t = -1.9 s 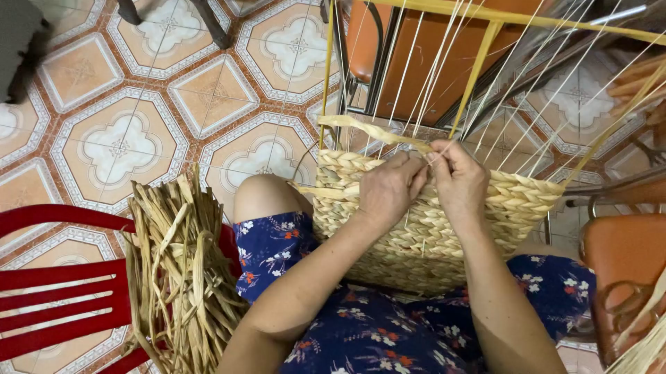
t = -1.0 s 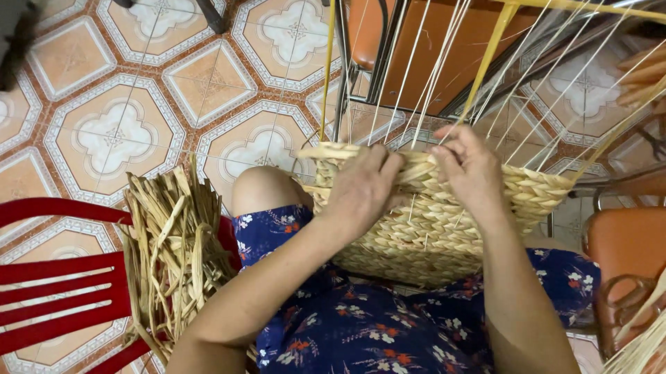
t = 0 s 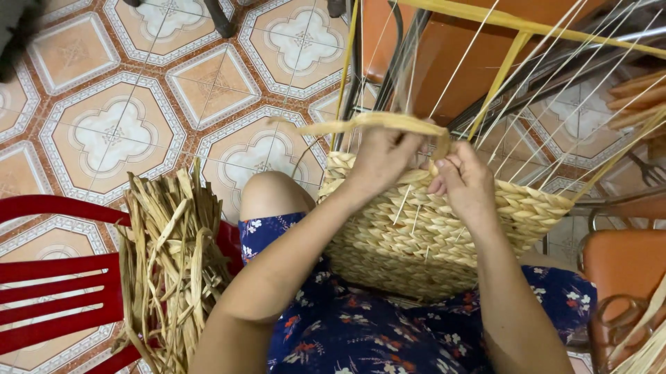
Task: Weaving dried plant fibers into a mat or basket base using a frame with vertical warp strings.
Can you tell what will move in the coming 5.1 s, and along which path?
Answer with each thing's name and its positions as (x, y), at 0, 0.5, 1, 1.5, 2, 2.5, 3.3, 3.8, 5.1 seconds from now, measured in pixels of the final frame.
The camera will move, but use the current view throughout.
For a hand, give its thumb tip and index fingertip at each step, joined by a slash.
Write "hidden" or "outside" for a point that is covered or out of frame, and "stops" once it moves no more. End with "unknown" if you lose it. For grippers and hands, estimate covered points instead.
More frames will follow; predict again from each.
dried fiber strand: (341, 175) (388, 219) (426, 257) (318, 156) (392, 155) (380, 100) (316, 248) hidden (355, 174)
dried fiber strand: (375, 122) (408, 73) (372, 120) (403, 176) (363, 174) (322, 172) (392, 166) (365, 133) (354, 158)
left hand: (428, 132)/(422, 144) (406, 160)/(401, 141) (423, 180)/(422, 173) (399, 172)/(376, 158) (388, 166)/(376, 146) (412, 121)/(418, 128) (386, 195)/(379, 159) (343, 136)/(330, 118) (311, 169)/(315, 153)
right hand: (442, 159)/(436, 159) (435, 158)/(432, 155) (432, 155)/(426, 150) (426, 155)/(425, 152) (407, 163)/(409, 162) (422, 152)/(419, 154) (428, 143)/(432, 137) (393, 157)/(394, 158) (402, 153)/(405, 149)

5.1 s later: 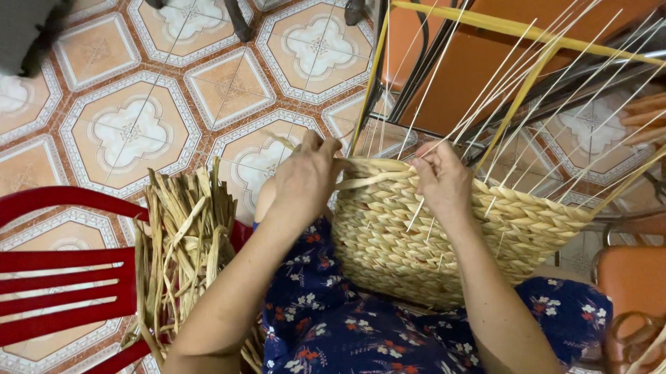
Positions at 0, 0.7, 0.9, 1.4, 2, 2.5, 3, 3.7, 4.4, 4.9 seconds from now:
woven fiber panel on yellow frame: (447, 226) (439, 220) (437, 222) (437, 220) stops
dried fiber strand: (369, 180) (328, 95) (366, 78) (276, 200) (253, 160) (308, 76) (263, 157) (280, 151) (291, 147) (321, 153)
dried fiber strand: (369, 164) (271, 140) (293, 141) (297, 120) (370, 156) (327, 124) hidden hidden (356, 99) (361, 150)
left hand: (327, 173)/(331, 157) (391, 152)/(376, 149) (402, 151)/(414, 147) (364, 157)/(360, 148) (357, 161)/(358, 151) (376, 144)/(372, 135) (383, 160)/(376, 130) (351, 174)/(352, 156) (374, 121)/(378, 123) (362, 152)/(345, 132)
right hand: (417, 161)/(420, 157) (400, 152)/(395, 151) (409, 152)/(407, 153) (399, 161)/(393, 154) (379, 171)/(377, 153) (397, 150)/(397, 146) (390, 163)/(378, 155) (385, 153)/(380, 152) (385, 143)/(383, 141) (373, 155)/(369, 149)

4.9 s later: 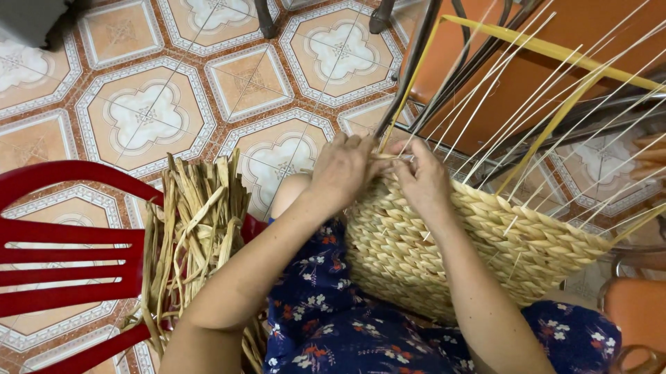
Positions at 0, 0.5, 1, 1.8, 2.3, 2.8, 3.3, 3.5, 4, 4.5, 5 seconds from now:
woven fiber panel on yellow frame: (460, 231) (460, 230) (461, 230) (460, 233) (453, 233) (457, 233) (460, 235) (463, 237) (469, 240) (469, 242) (465, 244)
dried fiber strand: (348, 156) (378, 164) (352, 75) (358, 178) (333, 194) (310, 86) (405, 127) (450, 125) (457, 247) (491, 121) (492, 183)
dried fiber strand: (387, 157) hidden hidden (348, 146) (345, 149) (334, 144) (328, 133) (329, 129) (388, 219) (379, 210) (380, 212)
left hand: (389, 159)/(374, 138) (371, 184)/(371, 159) (383, 145)/(371, 142) (307, 125)/(323, 131) (375, 203)/(361, 183) (364, 153)/(370, 149) (370, 155)/(377, 149) (379, 151)/(389, 161) (386, 168)/(399, 151) (393, 159)/(394, 154) (396, 158)/(397, 153)
right hand: (399, 163)/(395, 157) (420, 141)/(412, 149) (397, 147)/(395, 143) (405, 140)/(402, 132) (371, 143)/(375, 152) (356, 133)/(353, 131) (398, 148)/(416, 117) (404, 145)/(416, 118) (375, 207)/(376, 198) (411, 157)/(413, 157) (428, 187)/(440, 160)

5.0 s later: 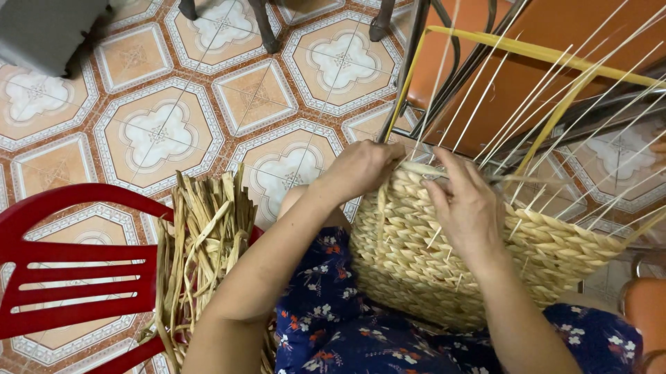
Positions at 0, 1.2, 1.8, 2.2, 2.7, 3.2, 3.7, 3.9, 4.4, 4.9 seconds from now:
dried fiber strand: (489, 179) hidden (436, 177) (435, 178) (432, 184) (429, 190) (427, 197) (428, 195) (460, 174) (445, 218)
dried fiber strand: (381, 213) (439, 125) (426, 192) (425, 187) (476, 166) (500, 188) (449, 190) (452, 190) (453, 197) hidden
left hand: (393, 159)/(394, 154) (409, 155)/(408, 156) (411, 155)/(416, 155) (415, 154)/(413, 150) (418, 165)/(409, 165) (421, 169)/(416, 171) (426, 167)/(431, 174) (413, 154)/(416, 146) (445, 178)/(443, 170) (430, 172)/(437, 165)
right hand: (426, 185)/(436, 159) (427, 165)/(426, 165) (448, 191)/(464, 197) (439, 204)/(440, 199) (443, 174)/(439, 152) (472, 182)/(474, 157) (464, 203)/(469, 208) (461, 212)/(471, 187) (474, 181)/(468, 156) (458, 189)/(468, 174)

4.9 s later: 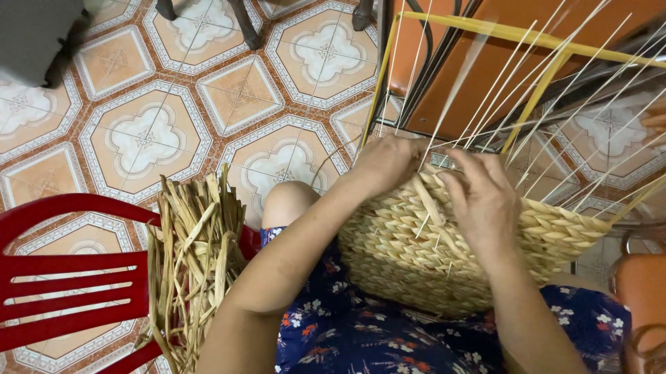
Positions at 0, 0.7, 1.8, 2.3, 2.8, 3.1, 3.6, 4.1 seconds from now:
woven fiber panel on yellow frame: (454, 229) (442, 213) (443, 198) (450, 220) (450, 224) (447, 224) (447, 220) (451, 224)
dried fiber strand: (431, 206) (410, 200) (410, 200) (412, 202) (413, 204) (416, 207) (415, 185) (477, 151)
long dried fiber strand: hidden hidden (264, 166) (340, 234) (481, 201) (489, 197) (505, 195) (527, 204)
left hand: (415, 161)/(421, 153) (299, 169)/(298, 153) (269, 175)/(281, 175) (422, 191)/(425, 185) (407, 168)/(401, 165) (403, 181)/(397, 178) (408, 161)/(409, 155) (424, 167)/(415, 162)
right hand: (443, 176)/(452, 161) (456, 173)/(465, 187) (444, 164)/(454, 170) (476, 182)/(469, 180) (542, 220)/(534, 216) (423, 174)/(424, 172) (430, 201)/(439, 195) (444, 178)/(443, 171)

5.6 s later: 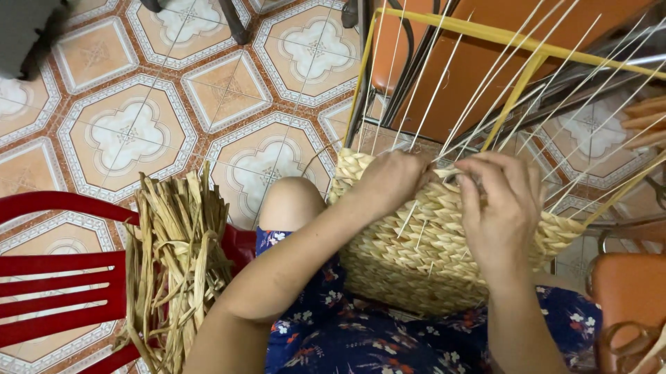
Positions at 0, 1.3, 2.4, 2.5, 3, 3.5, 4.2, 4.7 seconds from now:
woven fiber panel on yellow frame: (445, 223) (447, 224) (447, 226) (445, 225) (444, 222) (446, 221) (446, 214) (430, 217)
dried fiber strand: (445, 173) (432, 218) (437, 200) (437, 202) (469, 165) (464, 181) hidden hidden
long dried fiber strand: hidden (545, 171) (545, 218) (545, 218) (545, 218) (537, 232) (433, 229) (438, 234)
left hand: (434, 172)/(423, 172) (443, 184)/(436, 183) (433, 162)/(434, 153) (429, 168)/(436, 158) (441, 171)/(435, 169) (448, 171)/(448, 173) (430, 173)/(441, 158) (319, 189)/(316, 171)
right hand: (459, 172)/(459, 170) (458, 197)/(467, 186) (452, 226)/(451, 206) (455, 217)/(453, 206) (461, 176)/(460, 174) (475, 186)/(483, 181) (450, 242)/(448, 235) (469, 187)/(465, 178)

